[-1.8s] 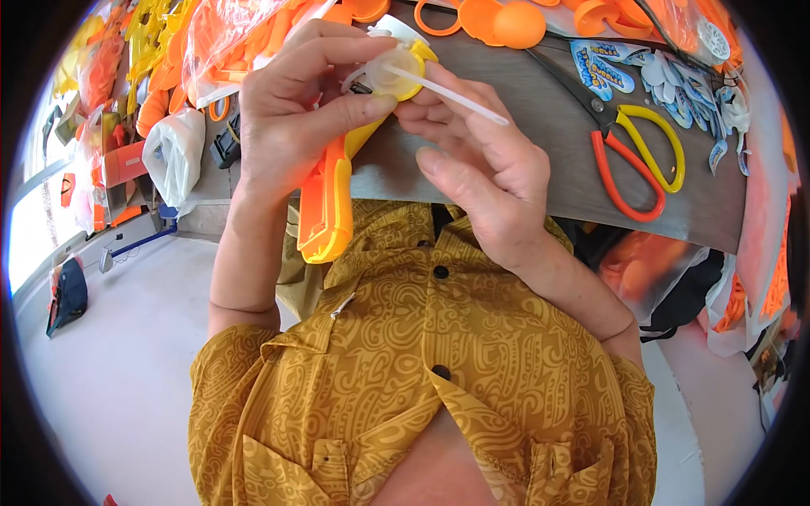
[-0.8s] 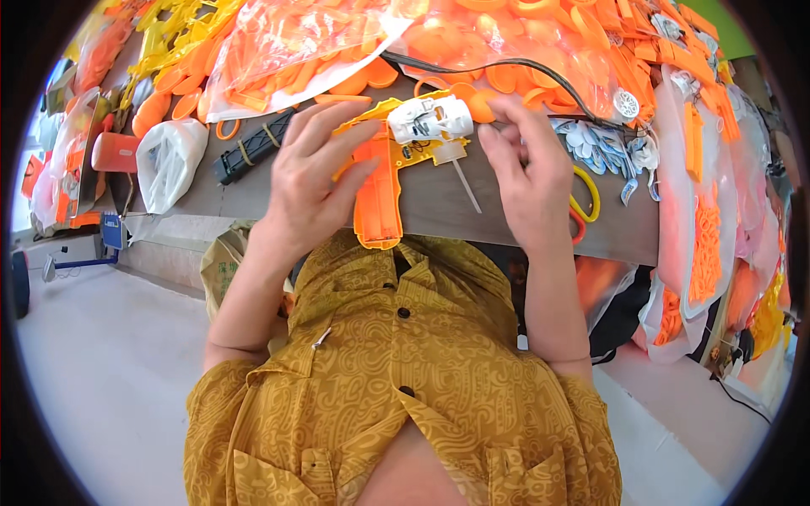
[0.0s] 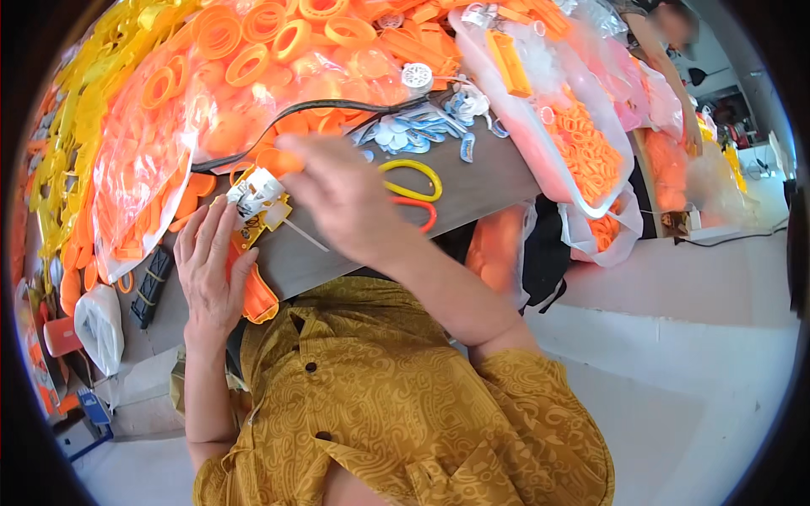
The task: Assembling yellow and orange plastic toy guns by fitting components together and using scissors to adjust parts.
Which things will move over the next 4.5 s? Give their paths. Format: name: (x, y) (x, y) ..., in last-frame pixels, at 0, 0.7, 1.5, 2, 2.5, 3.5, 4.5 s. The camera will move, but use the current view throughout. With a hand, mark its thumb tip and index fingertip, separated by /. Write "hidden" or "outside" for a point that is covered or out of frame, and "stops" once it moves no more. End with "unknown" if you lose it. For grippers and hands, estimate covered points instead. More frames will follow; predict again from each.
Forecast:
yellow and orange toy gun body: (251, 230) (239, 233) (239, 233) (246, 230) (248, 226) (246, 235) (239, 245)
orange ring trigger: hidden hidden (283, 292) (281, 235) (286, 238) (278, 242) (263, 263)
black rubber-banded battery pack: (151, 286) (151, 286) (151, 286) (151, 286) (151, 286) (136, 294) (160, 216)
left hand: (250, 253)/(229, 205) (218, 263)/(193, 225) (271, 303)/(264, 302) (258, 275)/(238, 238) (259, 265)/(257, 240) (157, 300)/(128, 289) (190, 234)/(156, 204)
right hand: (299, 172)/(295, 145) (571, 134)/(570, 129) (299, 304)/(286, 298) (291, 252)/(281, 242) (294, 252)/(294, 241) (299, 322)/(261, 276) (278, 314)/(251, 285)

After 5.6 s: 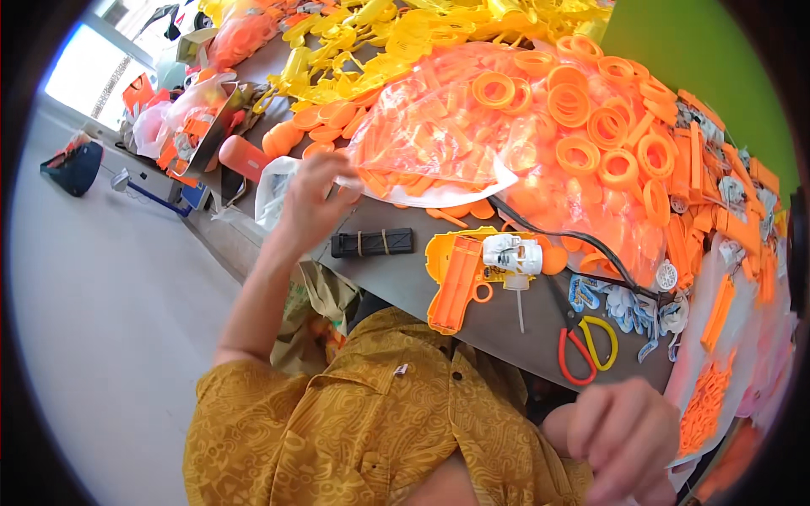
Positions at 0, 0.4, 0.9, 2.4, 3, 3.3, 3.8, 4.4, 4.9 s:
yellow and orange toy gun body: (468, 263) (468, 263) (468, 263) (463, 277) (460, 274) (460, 283) (463, 298) (464, 317) (449, 320)
orange ring trigger: (482, 292) (482, 292) (482, 292) (478, 290) (475, 289) (476, 298) (482, 317) hidden hidden
yellow gun shell half: hidden hidden (284, 44) (484, 255) (482, 250) (482, 260) (482, 270) (470, 293) (448, 291)
left hand: (347, 189)/(345, 173) (346, 84)/(324, 80) (298, 58)/(293, 57) (458, 276)/(461, 226) (457, 273)/(461, 225) (457, 287)/(455, 235) (457, 292)/(486, 252) (434, 362)/(468, 287) (419, 371)/(467, 277)

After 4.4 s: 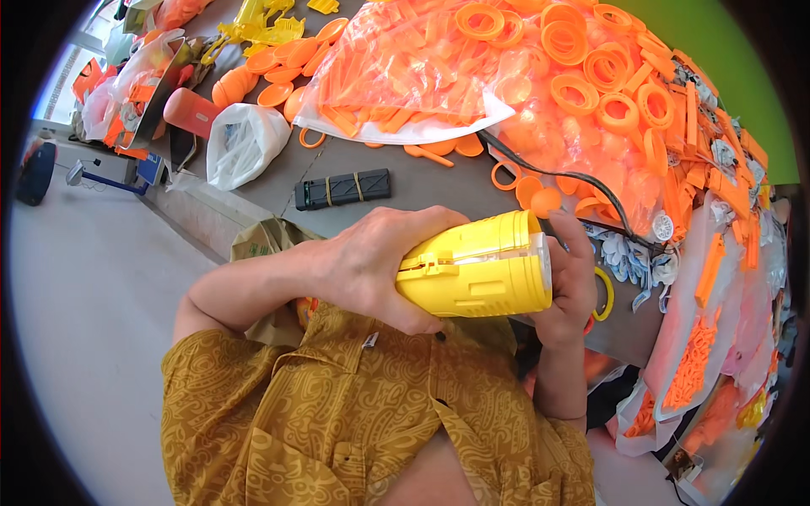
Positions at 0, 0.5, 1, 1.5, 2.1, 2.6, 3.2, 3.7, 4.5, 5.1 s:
yellow and orange toy gun body: (471, 268) (445, 275) (439, 299) (438, 302) (445, 302) (443, 304) (433, 357) (432, 363) (436, 362) (440, 366)
yellow gun shell half: (471, 240) (446, 239) (437, 262) (435, 269) (448, 267) (445, 270) (438, 328) (439, 337) stops
left hand: (433, 323)/(468, 234) (417, 335)/(469, 221) (420, 323)/(459, 234) (420, 329)/(463, 242) (422, 360)/(469, 255) (421, 356)/(468, 256) (420, 368)/(473, 295) (410, 383)/(465, 303) (393, 387)/(463, 322) (381, 391)/(464, 326)
right hand: (512, 293)/(554, 208) (481, 311)/(518, 221) (469, 333)/(503, 244) (474, 358)/(486, 241) (482, 329)/(487, 246) (474, 329)/(486, 247) (452, 392)/(505, 329) (444, 401)/(500, 343) (451, 391)/(482, 342) (455, 396)/(495, 340)

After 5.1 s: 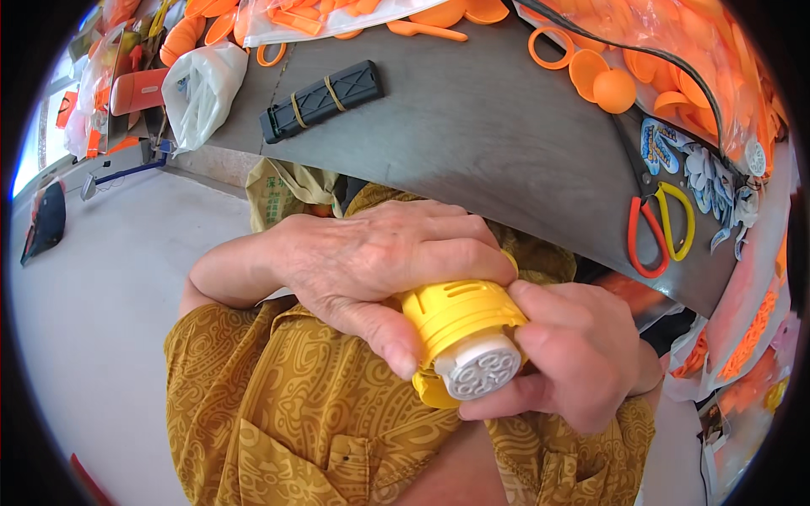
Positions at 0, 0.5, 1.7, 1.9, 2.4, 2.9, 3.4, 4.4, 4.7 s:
yellow and orange toy gun body: (463, 342) (481, 297) (496, 257) (497, 261) (501, 250) (504, 261) (496, 294) (497, 181) (498, 182)
yellow gun shell half: (461, 310) (468, 258) (483, 217) (482, 222) (483, 214) (491, 219) (512, 257) (506, 148) (506, 146)
left hand: (373, 394)/(500, 279) (495, 320)/(512, 235) (505, 293)/(515, 195) (508, 288)/(520, 199) (498, 285)/(524, 180) (514, 317)/(526, 162) (442, 285)/(433, 162) (468, 258)/(433, 60) (464, 225)/(419, 68)
right hand: (475, 398)/(537, 336) (491, 357)/(529, 234) (508, 304)/(530, 183) (516, 318)/(532, 185) (523, 329)/(542, 172) (486, 326)/(549, 177) (510, 360)/(632, 252) (514, 251)/(611, 132) (496, 261)/(610, 129)

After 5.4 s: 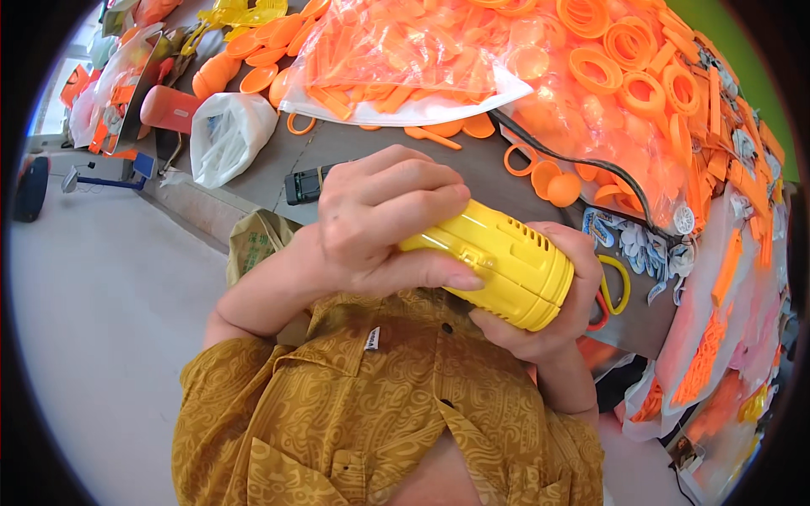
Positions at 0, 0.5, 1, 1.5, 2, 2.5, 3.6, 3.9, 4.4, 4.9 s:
yellow and orange toy gun body: (496, 266) (488, 302) (433, 390) (436, 396) (463, 349) (469, 295) (452, 226) (426, 245) (396, 225) (368, 215)
orange ring trigger: hidden hidden hidden hidden hidden hidden hidden (477, 266) (441, 241) (432, 241)
yellow gun shell half: (506, 248) (497, 287) (442, 373) (446, 381) (469, 330) (476, 282) (470, 192) (401, 211) hidden hidden
left hand: (465, 289)/(458, 191) (418, 298)/(474, 236) (397, 382)/(442, 329) (399, 387)/(448, 337) (418, 356)/(460, 268) (404, 292)/(469, 228) (439, 256)/(472, 168) (426, 298)/(465, 189) (362, 254)/(419, 152) (349, 271)/(396, 143)
right hand: (466, 312)/(554, 228) (451, 330)/(536, 259) (476, 423)/(460, 379) (476, 414)/(465, 375) (454, 468)/(507, 309) (457, 344)/(497, 250) (457, 211)/(488, 161) (409, 205)/(465, 174) (452, 250)/(460, 244) (500, 256)/(461, 200)

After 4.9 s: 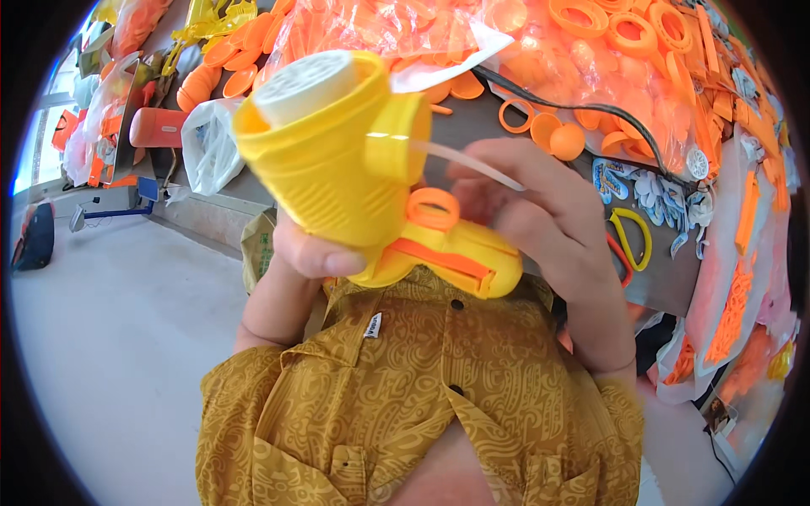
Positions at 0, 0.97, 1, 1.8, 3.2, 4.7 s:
yellow and orange toy gun body: (361, 190) (375, 172) (379, 178) (429, 234) (395, 232) (403, 235)
orange ring trigger: (433, 209) (431, 182) (435, 194) hidden (441, 257) (440, 263)
yellow gun shell half: hidden (289, 129) (294, 139) (415, 156) (372, 155) (381, 144)
thin orange plastic ring: (516, 115) (516, 115) (516, 115) (516, 115) (489, 232) (465, 226)
left hand: (346, 251)/(383, 114) (347, 214)/(397, 117) (351, 226)/(402, 128) (425, 266)/(446, 172) (406, 275)/(409, 163) (399, 278)/(420, 161)
right hand: (503, 211)/(459, 162) (525, 237)/(511, 171) (527, 228)/(513, 172) (447, 248)/(476, 215) (496, 258)/(498, 169) (446, 275)/(466, 209)

